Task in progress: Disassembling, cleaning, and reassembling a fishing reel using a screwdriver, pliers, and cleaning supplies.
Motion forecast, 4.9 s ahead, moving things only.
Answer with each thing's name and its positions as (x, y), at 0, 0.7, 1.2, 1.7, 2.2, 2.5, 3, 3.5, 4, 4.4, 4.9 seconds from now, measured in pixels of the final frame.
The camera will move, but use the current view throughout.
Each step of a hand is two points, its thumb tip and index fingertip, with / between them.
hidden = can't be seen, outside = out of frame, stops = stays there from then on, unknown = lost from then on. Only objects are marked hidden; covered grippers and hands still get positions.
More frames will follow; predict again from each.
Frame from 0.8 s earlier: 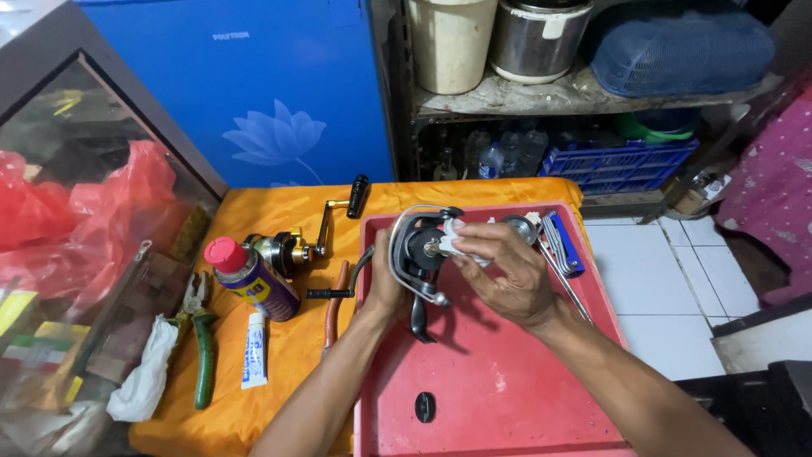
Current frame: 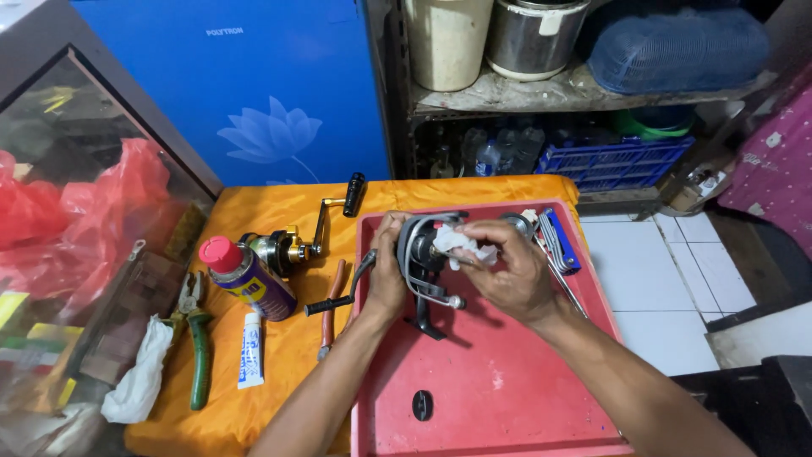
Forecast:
black spinning fishing reel: (419, 256) (424, 252) (426, 250) (423, 256) (446, 295) (447, 296) (430, 275) (422, 260) (429, 264) (431, 259) (407, 248)
white cleaning tissue: (459, 245) (456, 251) (457, 264) (502, 222) (471, 269) (472, 270) (488, 266) (498, 251) (473, 248) (474, 245) (456, 251)
left hand: (400, 221)/(423, 228) (402, 229)/(416, 220) (399, 221)/(411, 211) (402, 220)/(420, 223) (451, 244)/(465, 263) (443, 241)/(456, 261) (404, 219)/(446, 243) (389, 207)/(437, 236) (394, 211)/(439, 234) (393, 213)/(440, 233) (372, 214)/(422, 241)
right hand: (458, 248)/(465, 233) (458, 260)/(455, 245) (462, 260)/(462, 235) (506, 226)/(496, 211) (468, 266)/(453, 259) (463, 274)/(450, 264) (478, 258)/(463, 259) (505, 238)/(488, 220) (466, 252)/(460, 247) (468, 243)/(465, 241) (460, 255)/(456, 243)

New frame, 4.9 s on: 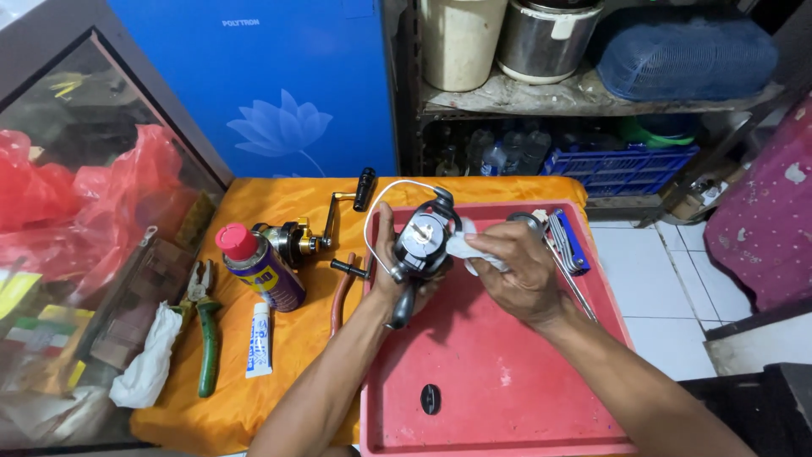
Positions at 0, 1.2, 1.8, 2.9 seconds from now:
white cleaning tissue: (471, 248) (444, 289) (440, 293) (478, 278)
left hand: (388, 209)/(436, 237) (413, 229)/(426, 219) (407, 229)/(417, 216) (404, 231)/(390, 212)
right hand: (474, 252)/(471, 240) (459, 291)/(446, 291) (449, 303)/(433, 289) (442, 288)/(459, 257)

